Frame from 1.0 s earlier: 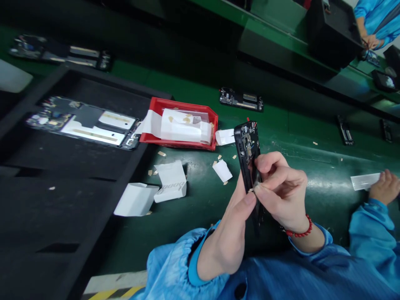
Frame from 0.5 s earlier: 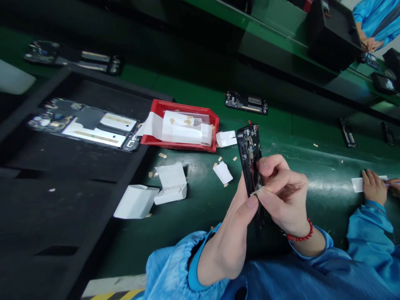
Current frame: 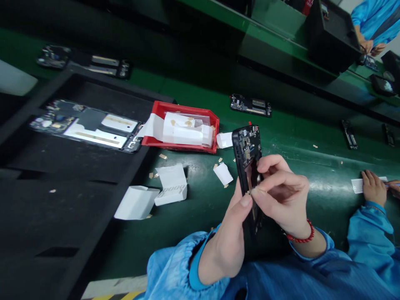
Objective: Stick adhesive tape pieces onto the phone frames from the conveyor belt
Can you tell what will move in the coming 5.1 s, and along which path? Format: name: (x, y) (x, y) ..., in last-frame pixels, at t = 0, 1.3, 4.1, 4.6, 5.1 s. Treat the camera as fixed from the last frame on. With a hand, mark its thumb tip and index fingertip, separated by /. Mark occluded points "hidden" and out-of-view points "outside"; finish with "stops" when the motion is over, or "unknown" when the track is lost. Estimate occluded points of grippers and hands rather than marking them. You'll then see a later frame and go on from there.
black phone frame: (250, 177) (244, 169) hidden hidden (245, 174)
left hand: (249, 187)/(266, 165) (250, 199)/(257, 165) unknown

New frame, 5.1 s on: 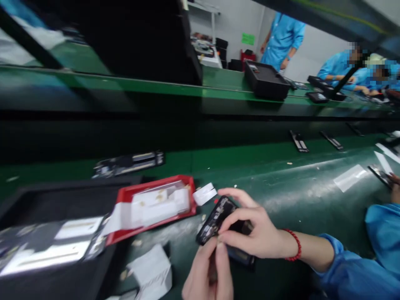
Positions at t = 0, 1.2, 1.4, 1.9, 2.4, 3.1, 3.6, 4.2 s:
black phone frame: (225, 229) (205, 265) (200, 267) (191, 273) (186, 274) (183, 276) (183, 275) (191, 271)
left hand: (222, 245)/(224, 238) (177, 258)/(158, 238) (171, 259)/(153, 239) (176, 258)/(151, 247) (175, 262)/(138, 258) (170, 272)/(122, 277) (180, 259)/(133, 266) (182, 255)/(147, 254)
right hand: (218, 238)/(220, 237) (163, 190)/(174, 188) (166, 188)/(175, 188) (214, 203)/(206, 215) (195, 254)/(194, 257) (191, 249)/(188, 264) (198, 254)/(179, 271) (192, 246)/(202, 245)

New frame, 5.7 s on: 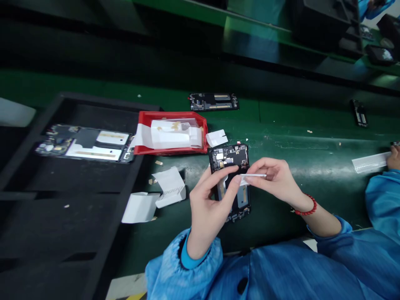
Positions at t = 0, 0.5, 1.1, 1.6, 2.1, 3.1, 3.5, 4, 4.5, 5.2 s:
black phone frame: (230, 182) (227, 181) (228, 181) (236, 189) (239, 197) (238, 190) (231, 186) (226, 174) stops
small white tape backing strip: (252, 178) (243, 178) (245, 179) (251, 176) (261, 201) stops
left hand: (237, 177)/(238, 170) (228, 175)/(233, 177) (229, 176)/(234, 178) (238, 176)/(245, 174) (235, 180)/(238, 160) (217, 166)/(242, 179) (212, 181)/(236, 160) (228, 188)/(233, 146) (225, 182)/(229, 148) (222, 180)/(228, 149)
right hand: (244, 182)/(248, 176) (255, 176)/(253, 175) (261, 174)/(259, 181) (260, 169)/(260, 175) (240, 159)/(235, 158) (237, 177)/(242, 189) (234, 185)/(243, 195) (230, 191)/(244, 201) (231, 188)/(243, 201) (227, 187)/(240, 197)

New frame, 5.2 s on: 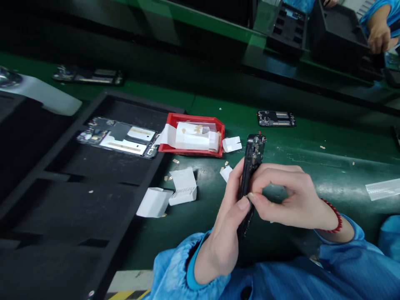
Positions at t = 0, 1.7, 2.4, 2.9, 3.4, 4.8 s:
black phone frame: (250, 182) (246, 168) (307, 113) stops
black phone frame: (276, 118) (276, 118) (294, 121) (225, 180) (119, 219) outside
small white tape backing strip: (270, 213) (270, 213) (270, 213) (270, 213) (276, 212) (198, 124)
white tape backing sheet: (183, 186) (183, 186) (183, 186) (183, 186) hidden (196, 171)
left hand: (246, 188)/(250, 158) (217, 165)/(223, 165) (218, 166)/(216, 155) (240, 180)/(235, 155) (119, 194)/(120, 160) (211, 239)/(218, 229)
right hand: (249, 196)/(261, 207) (249, 202)/(242, 167) (287, 120)/(287, 114) (246, 181)/(244, 149) (273, 213)/(272, 213) (199, 175)/(210, 171)

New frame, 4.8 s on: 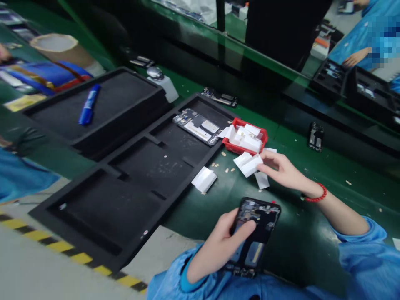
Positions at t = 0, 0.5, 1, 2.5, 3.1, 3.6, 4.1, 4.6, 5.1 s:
black phone frame: (252, 238) (274, 228) hidden (296, 182) (296, 174) (294, 174) (285, 174) (280, 179) (282, 175)
white tape backing sheet: (248, 163) (321, 207) (298, 208) stops
left hand: (253, 218)/(253, 216) (264, 187)/(264, 183) unknown
right hand: (254, 166)/(257, 167) (307, 209)/(297, 202) (301, 187)/(295, 182) (288, 171)/(286, 168) (283, 173)/(278, 173) (280, 172)/(280, 173) (285, 158)/(284, 164) (265, 134)/(261, 137) (278, 171)/(281, 173)

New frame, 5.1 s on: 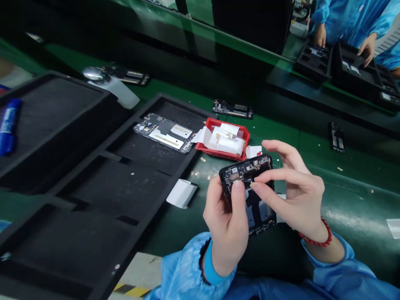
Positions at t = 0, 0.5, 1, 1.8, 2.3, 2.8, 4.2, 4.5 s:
black phone frame: (250, 196) (250, 196) (251, 193) (253, 190) (253, 189) (257, 189) (268, 202) (269, 200)
white tape backing sheet: (281, 208) hidden hidden hidden hidden hidden (300, 223) (306, 224)
left hand: (238, 178)/(242, 180) (237, 185)/(241, 182) (238, 184)/(244, 183) (244, 178)/(245, 181) (245, 176)/(245, 179) (249, 175)/(249, 164) (276, 199)/(279, 199) (276, 201)/(279, 201)
right hand: (252, 183)/(254, 187) (252, 183)/(254, 190) (254, 180)/(254, 187) (261, 184)/(255, 186) (263, 182)/(258, 185) (257, 165)/(262, 154) (286, 197)/(284, 202) (284, 201)/(282, 204)

